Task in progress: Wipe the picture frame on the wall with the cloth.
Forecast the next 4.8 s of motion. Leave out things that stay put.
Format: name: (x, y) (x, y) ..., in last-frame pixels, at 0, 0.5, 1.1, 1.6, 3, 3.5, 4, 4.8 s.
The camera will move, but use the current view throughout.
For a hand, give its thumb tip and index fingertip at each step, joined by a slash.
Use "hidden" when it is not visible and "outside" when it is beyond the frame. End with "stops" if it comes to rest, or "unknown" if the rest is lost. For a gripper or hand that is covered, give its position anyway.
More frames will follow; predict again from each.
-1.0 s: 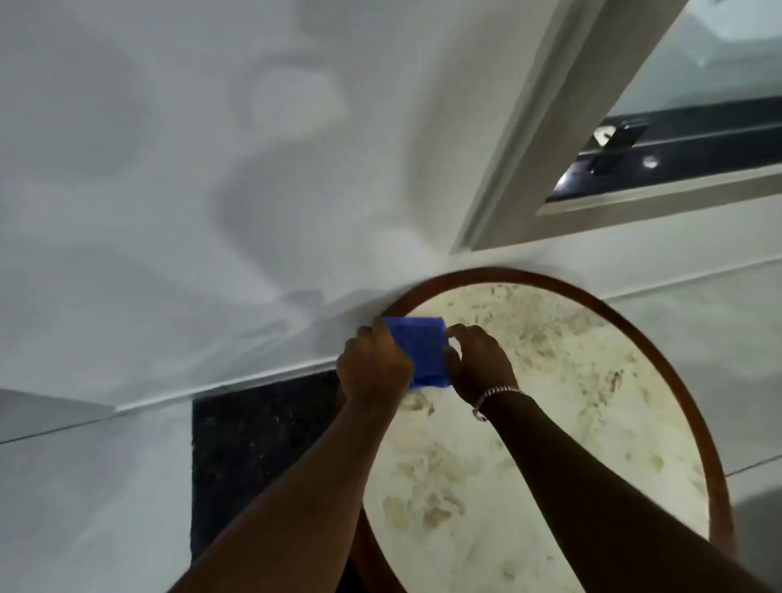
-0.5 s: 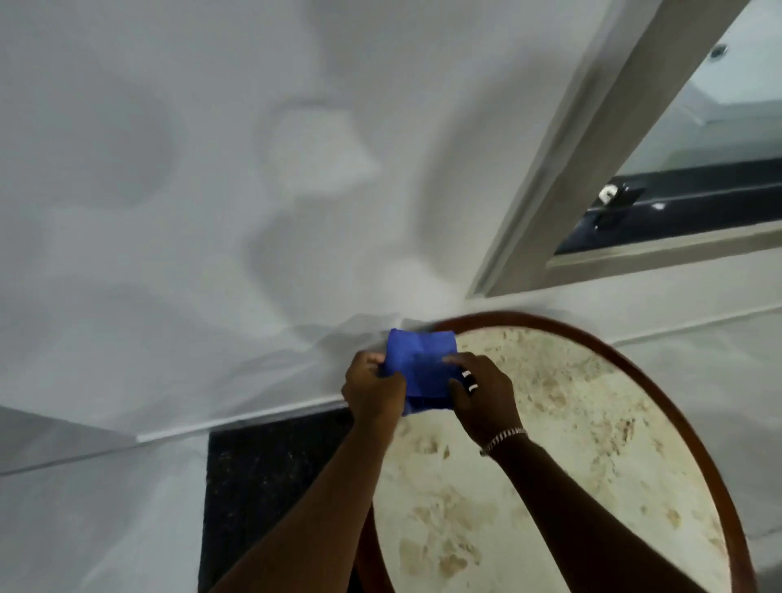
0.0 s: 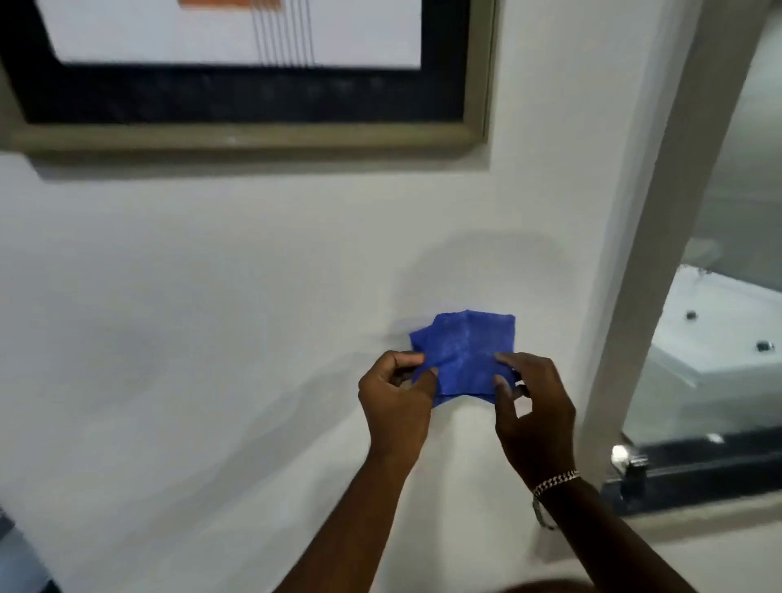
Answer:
blue cloth: (466, 355) (431, 111) (385, 101) (354, 104) (275, 104) (254, 130) (208, 100) (158, 131)
left hand: (434, 367)/(427, 356) (378, 123)/(381, 102) outside outside (186, 5)/outside outside outside outside
right hand: (499, 378)/(499, 358) (453, 146)/(467, 105) (347, 117)/(388, 83) (311, 138)/(344, 87) (227, 99)/(273, 81) (226, 130)/(251, 125) (155, 98)/(198, 72) (112, 139)/(135, 110)

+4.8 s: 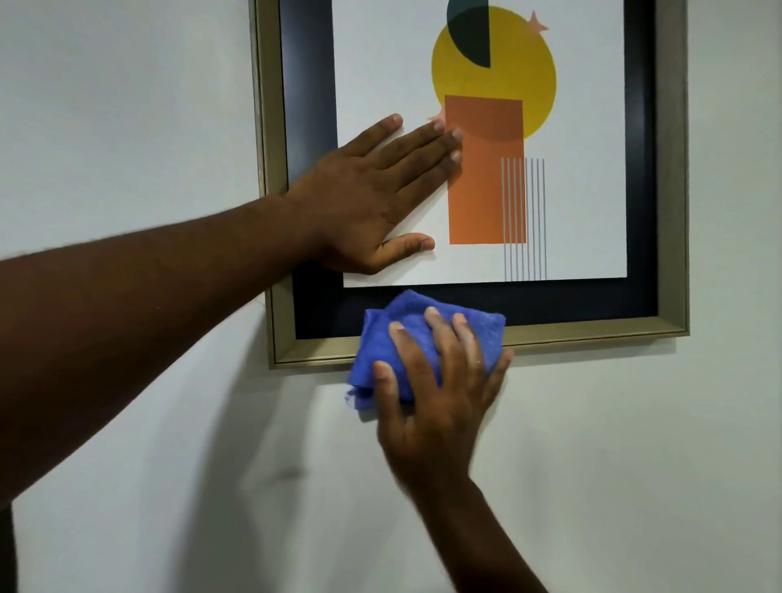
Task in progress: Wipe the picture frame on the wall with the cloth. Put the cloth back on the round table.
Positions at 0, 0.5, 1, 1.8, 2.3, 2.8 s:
blue cloth: (423, 346) (368, 336) (582, 325) (503, 342) (563, 400) outside
left hand: (433, 234)/(454, 143) (452, 215)/(461, 125) (453, 217)/(463, 126) (487, 333)/(464, 261) (528, 435)/(532, 396) outside
right hand: (382, 356)/(395, 326) (335, 340)/(344, 327) (567, 315)/(563, 309) (497, 347)/(535, 297) (552, 413)/(572, 395) outside

